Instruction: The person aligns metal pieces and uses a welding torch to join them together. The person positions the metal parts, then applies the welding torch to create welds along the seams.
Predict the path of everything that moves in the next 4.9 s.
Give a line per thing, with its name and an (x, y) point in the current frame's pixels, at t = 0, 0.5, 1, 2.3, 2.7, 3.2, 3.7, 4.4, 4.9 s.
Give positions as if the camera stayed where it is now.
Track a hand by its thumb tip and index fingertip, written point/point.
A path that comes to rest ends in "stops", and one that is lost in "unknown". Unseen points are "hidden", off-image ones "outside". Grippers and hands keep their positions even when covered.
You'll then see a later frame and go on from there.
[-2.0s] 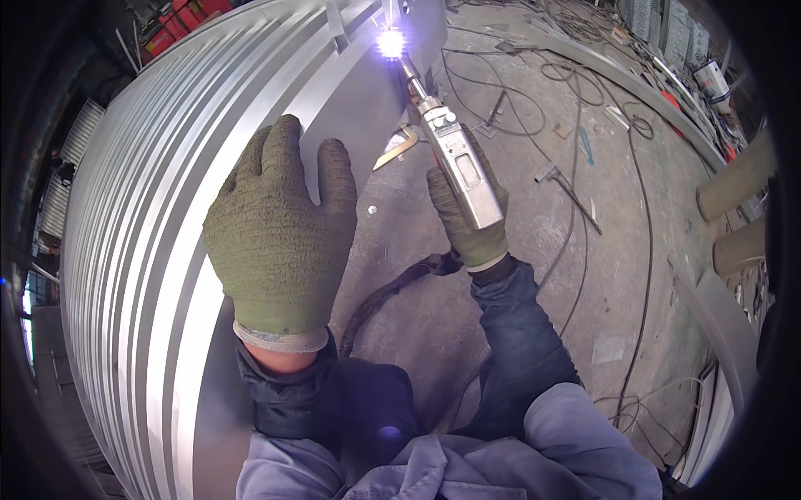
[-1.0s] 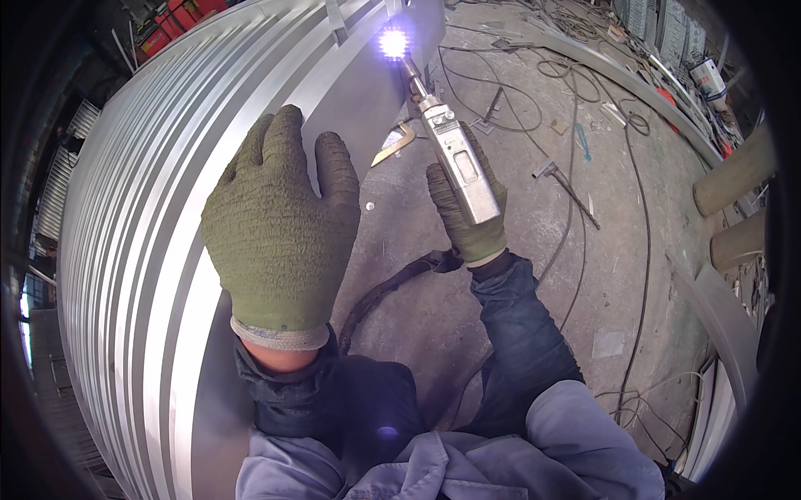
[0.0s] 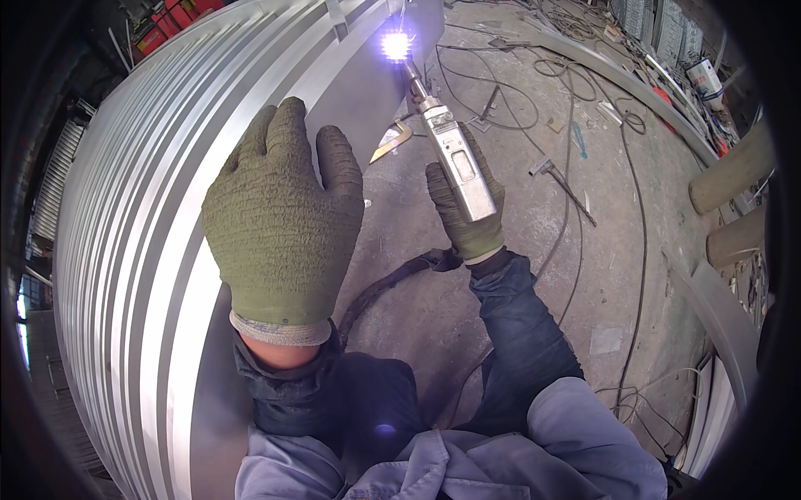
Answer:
silver handheld welding torch: (454, 156) (455, 158) (454, 159) (445, 168) (446, 168) (447, 170) stops
right hand: (430, 171)/(459, 126) (431, 173)/(457, 129) (431, 173)/(457, 130) (423, 181)/(454, 138) (423, 184)/(454, 139) (424, 185)/(454, 141) (425, 187)/(454, 144) stops

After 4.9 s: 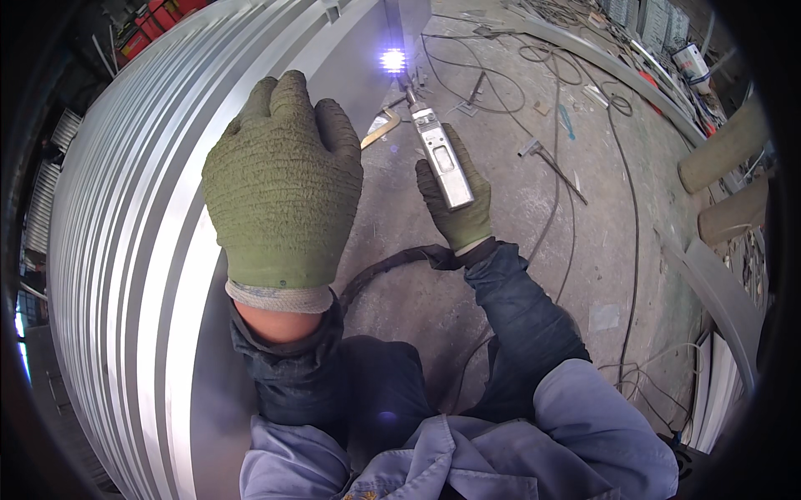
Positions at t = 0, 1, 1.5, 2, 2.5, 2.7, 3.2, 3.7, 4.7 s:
silver handheld welding torch: (439, 151) (440, 155) (441, 156) (442, 156) (487, 134) (478, 115) (462, 99) stops
left hand: (324, 105)/(290, 83) (325, 106)/(292, 84) (325, 106)/(292, 82) (324, 104)/(290, 80) (323, 112)/(296, 90) (312, 107)/(291, 91) stops
right hand: (421, 167)/(446, 125) (421, 171)/(445, 131) (421, 172)/(446, 132) (421, 173)/(447, 132) (458, 160)/(469, 133) (446, 141)/(451, 122) (430, 126)/(444, 99) (428, 123)/(441, 94) (428, 129)/(439, 103)

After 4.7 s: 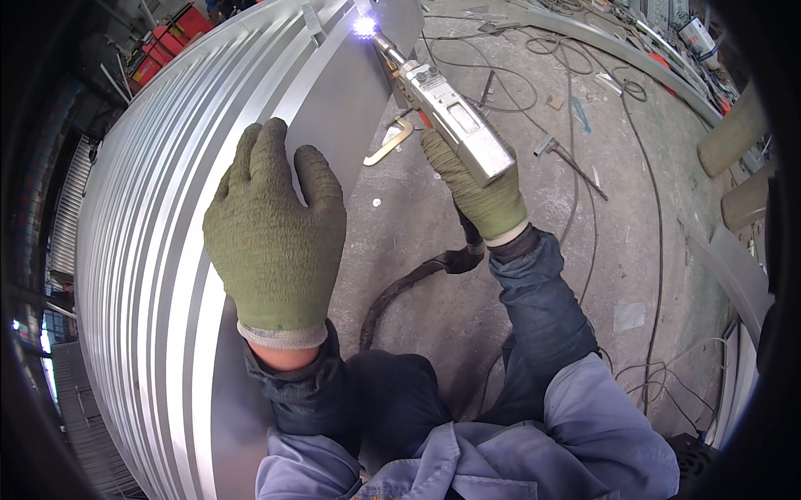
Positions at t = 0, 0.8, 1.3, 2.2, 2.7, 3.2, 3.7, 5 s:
silver handheld welding torch: (451, 112) (449, 121) (448, 129) (448, 138) (449, 142) (450, 146) (450, 150) (448, 159)
right hand: (423, 147)/(434, 119) (426, 151)/(440, 112) (425, 157)/(441, 112) (427, 164)/(441, 120) (429, 168)/(442, 122) (427, 170)/(445, 127) (426, 173)/(445, 128) (427, 181)/(445, 138)

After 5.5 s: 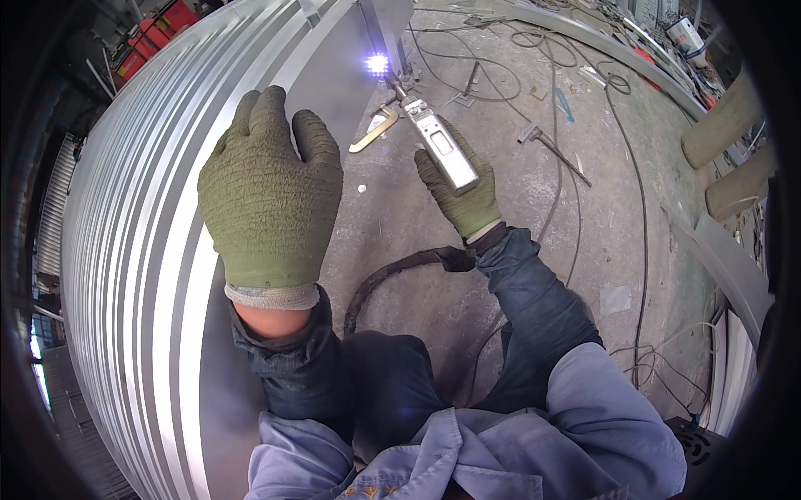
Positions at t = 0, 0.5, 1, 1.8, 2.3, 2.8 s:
silver handheld welding torch: (437, 137) (439, 139) (443, 147) (584, 106) (601, 108) (622, 76)
small metal spacer bracket: (309, 10) (309, 10) (309, 10) (309, 10) (311, 9) (229, 34)
left hand: (299, 114)/(274, 100) (296, 113)/(271, 99) (300, 112)/(276, 97) (281, 120)/(249, 118) (318, 7)/(283, 24) (239, 66)/(252, 80)
right hand: (417, 160)/(435, 121) (417, 161)/(434, 125) (426, 169)/(439, 135) (565, 102)/(563, 105) (582, 103)/(576, 106) (607, 78)/(583, 90)

